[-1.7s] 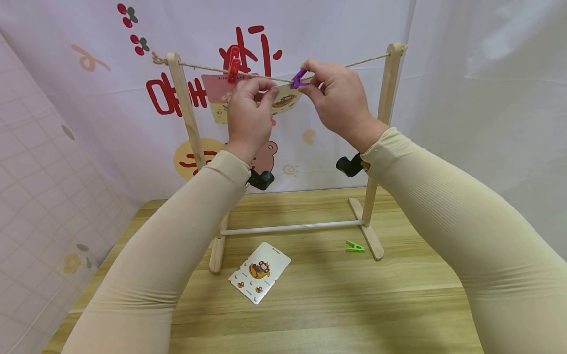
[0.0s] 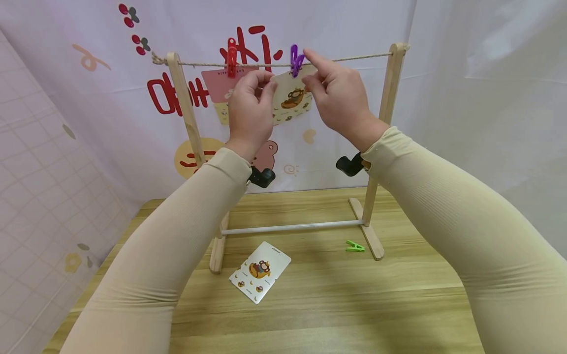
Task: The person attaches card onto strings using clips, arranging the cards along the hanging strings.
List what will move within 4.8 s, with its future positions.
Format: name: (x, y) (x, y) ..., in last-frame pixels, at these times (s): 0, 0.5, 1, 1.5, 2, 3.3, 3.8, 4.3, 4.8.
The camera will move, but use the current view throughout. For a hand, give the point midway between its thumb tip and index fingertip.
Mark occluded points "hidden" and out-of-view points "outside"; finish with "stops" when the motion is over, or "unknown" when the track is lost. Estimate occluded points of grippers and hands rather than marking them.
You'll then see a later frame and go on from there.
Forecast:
left hand: (276, 78) (271, 72) (268, 92) (278, 164) (278, 227) (269, 270) (269, 271) (269, 271) (273, 265)
right hand: (305, 59) (310, 66) (323, 99) (333, 157) (337, 213) (353, 250) stops

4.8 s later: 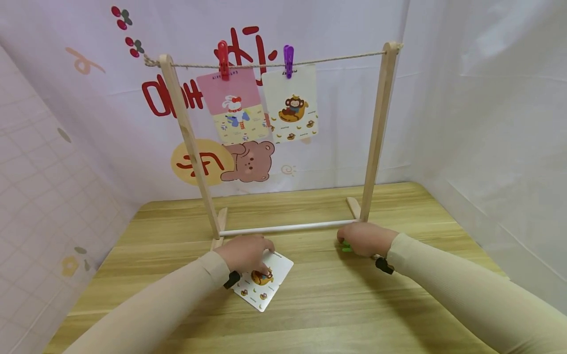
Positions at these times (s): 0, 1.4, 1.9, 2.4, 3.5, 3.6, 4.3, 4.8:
monkey and banana card: (262, 278) (267, 278) (271, 274) (271, 273) (267, 275) (268, 275) (272, 268) (275, 266)
left hand: (271, 265) (269, 265) (270, 264) (269, 263) (272, 261) (273, 262) (275, 253) (279, 244)

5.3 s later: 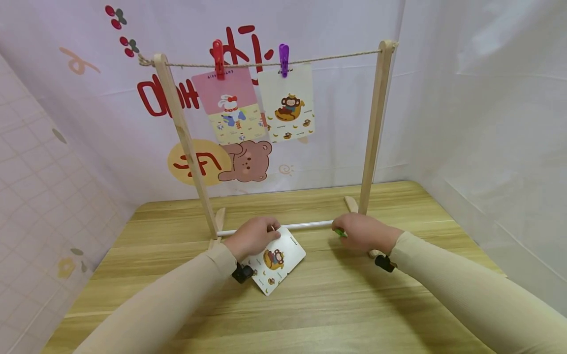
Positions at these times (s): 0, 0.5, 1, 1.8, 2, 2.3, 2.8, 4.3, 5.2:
monkey and banana card: (275, 260) (279, 243) (286, 226) (295, 204) (298, 196) (304, 186) (311, 174) (331, 128) (333, 105)
green clothespin: (340, 232) (336, 214) (336, 196) (334, 183) (336, 180) (337, 176) (339, 166) (357, 113) (361, 81)
left hand: (281, 234) (283, 223) (287, 210) (295, 193) (298, 187) (302, 178) (307, 167) (326, 118) (327, 93)
right hand: (341, 238) (336, 219) (336, 198) (337, 186) (338, 183) (341, 178) (344, 168) (364, 113) (367, 80)

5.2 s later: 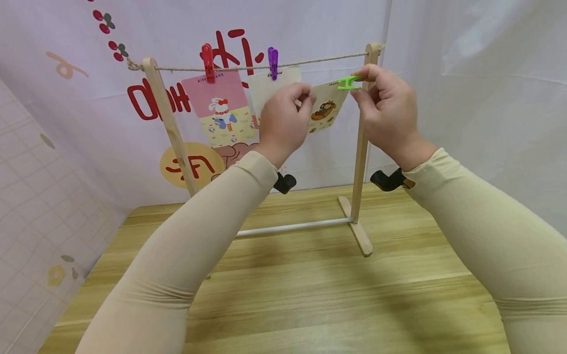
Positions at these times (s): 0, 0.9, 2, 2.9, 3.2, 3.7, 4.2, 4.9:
monkey and banana card: (322, 107) (321, 92) (319, 95) (318, 96) (318, 96) (318, 94) stops
green clothespin: (348, 84) (347, 59) (337, 68) (334, 75) stops
left hand: (317, 95) (314, 80) (312, 84) stops
right hand: (355, 82) (351, 57) (338, 66) (336, 73) (336, 74) (337, 73) stops

